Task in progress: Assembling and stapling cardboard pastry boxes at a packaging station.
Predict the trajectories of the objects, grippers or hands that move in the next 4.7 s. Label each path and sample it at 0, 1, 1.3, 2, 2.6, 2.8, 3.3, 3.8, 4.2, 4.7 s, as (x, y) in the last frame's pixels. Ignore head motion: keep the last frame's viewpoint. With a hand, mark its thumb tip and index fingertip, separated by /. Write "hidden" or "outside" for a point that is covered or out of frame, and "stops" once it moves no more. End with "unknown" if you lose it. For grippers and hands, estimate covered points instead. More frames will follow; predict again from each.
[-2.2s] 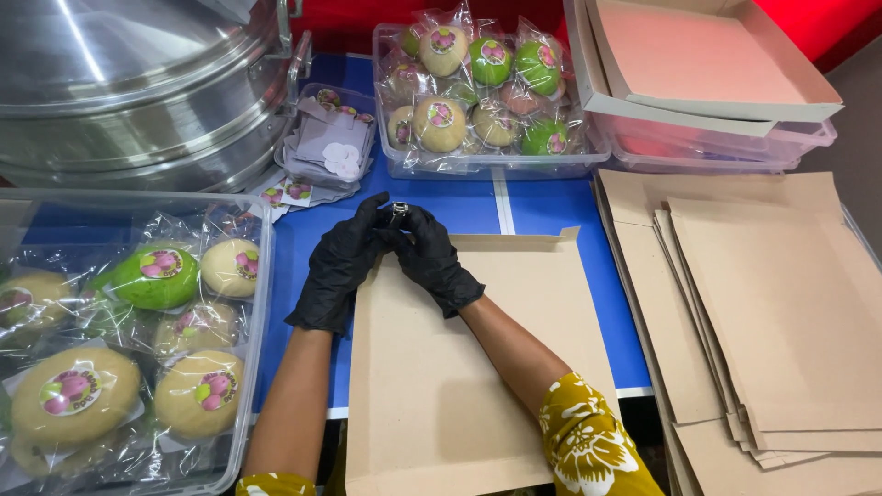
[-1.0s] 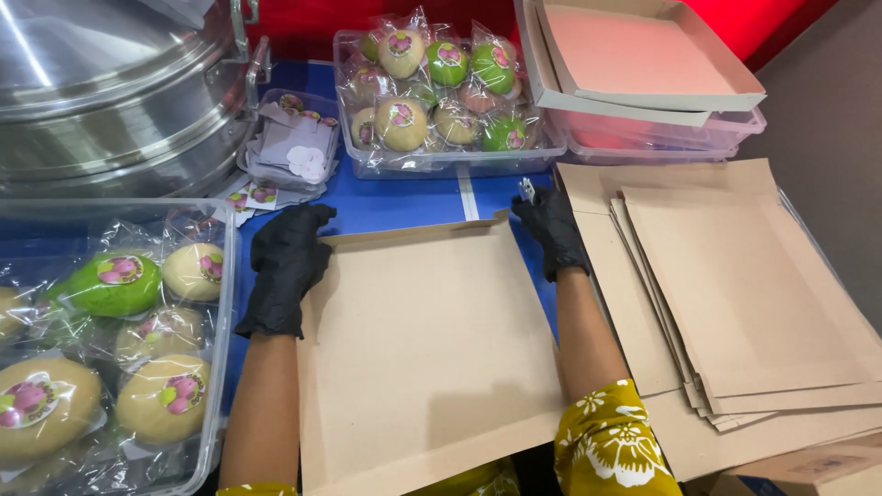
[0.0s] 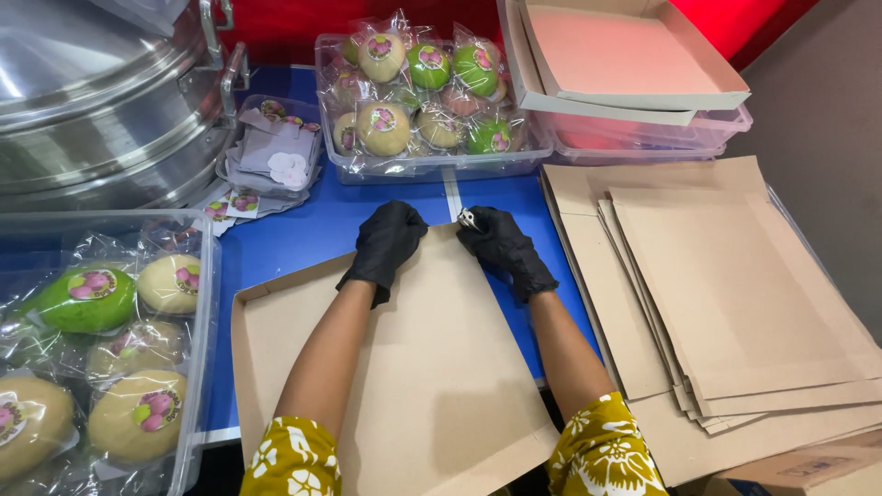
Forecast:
small metal stapler: (467, 219) (440, 244) (443, 235) (453, 224) (481, 214) (474, 210) (463, 225) stops
left hand: (421, 228)/(424, 228) (430, 254)/(430, 244) (382, 255)/(384, 244) (437, 254)/(427, 250) (429, 242)/(429, 223) (431, 245)/(431, 225) (431, 245)/(432, 225) (435, 248)/(433, 218) (454, 241)/(443, 214) (443, 248)/(442, 205)
right hand: (458, 235)/(459, 222) (439, 259)/(439, 238) (447, 244)/(443, 228) (443, 233)/(447, 215) (489, 198)/(471, 206) (456, 221)/(458, 203) (441, 247)/(440, 217) (435, 246)/(435, 225) stops

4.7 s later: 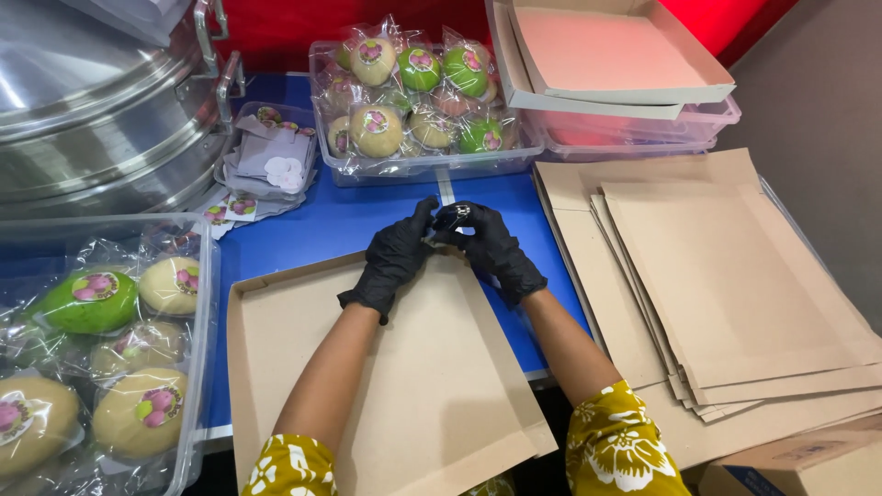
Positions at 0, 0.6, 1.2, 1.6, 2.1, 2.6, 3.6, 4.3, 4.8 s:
brown cardboard box tray: (386, 375) (408, 353) (424, 379) (406, 384) (398, 362) (396, 376) (417, 387) (436, 354) (468, 333)
small metal stapler: (456, 216) (486, 224) (409, 282) (425, 279) (475, 234) (457, 248) (437, 235) (369, 236) (365, 236)
left hand: (437, 246)/(436, 204) (398, 192)/(397, 174) (402, 255)/(393, 244) (420, 272)/(404, 263) (415, 247)/(421, 220) (428, 236)/(438, 222) (415, 239)/(411, 230) (354, 222)/(351, 226) (348, 233)/(346, 231)
right hand: (430, 238)/(433, 219) (478, 245)/(480, 227) (423, 273)/(424, 269) (441, 276)/(443, 268) (458, 261)/(466, 240) (449, 267)/(451, 244) (428, 248)/(427, 227) (374, 249)/(369, 227) (367, 243)/(365, 224)

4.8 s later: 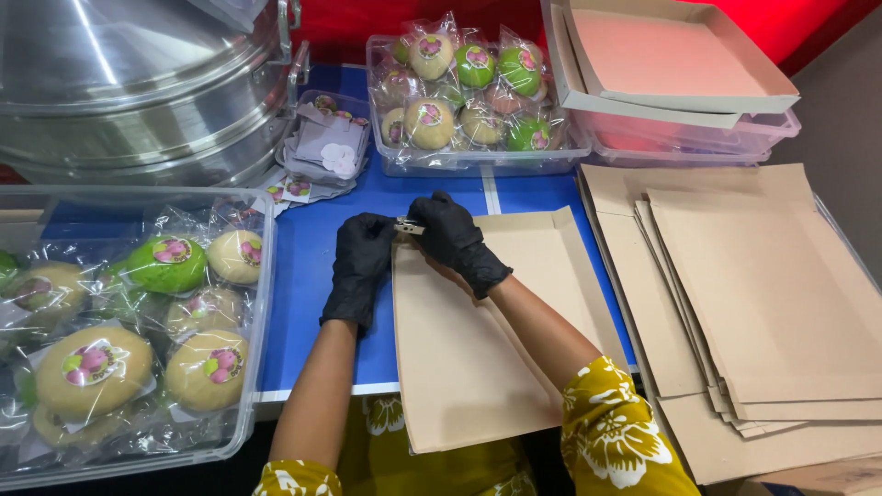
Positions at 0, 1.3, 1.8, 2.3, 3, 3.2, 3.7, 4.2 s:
brown cardboard box tray: (503, 328) (503, 329) (507, 327) (507, 330) (464, 334) (466, 330) (452, 349) (447, 354)
small metal stapler: (409, 226) (422, 206) (419, 201) (416, 204) (524, 166) (558, 201) (498, 229) (512, 225)
left hand: (394, 221)/(392, 220) (392, 225)/(391, 221) (395, 231)/(391, 213) (412, 231)/(405, 205) (377, 237)/(381, 215) (371, 241)/(379, 220) (489, 227)/(489, 221) (497, 232)/(496, 228)
right hand: (410, 233)/(410, 214) (399, 225)/(398, 201) (397, 224)/(402, 216) (394, 225)/(401, 221) (509, 184)/(507, 183) (543, 211)/(551, 209) (513, 243)/(509, 225) (503, 237)/(509, 224)

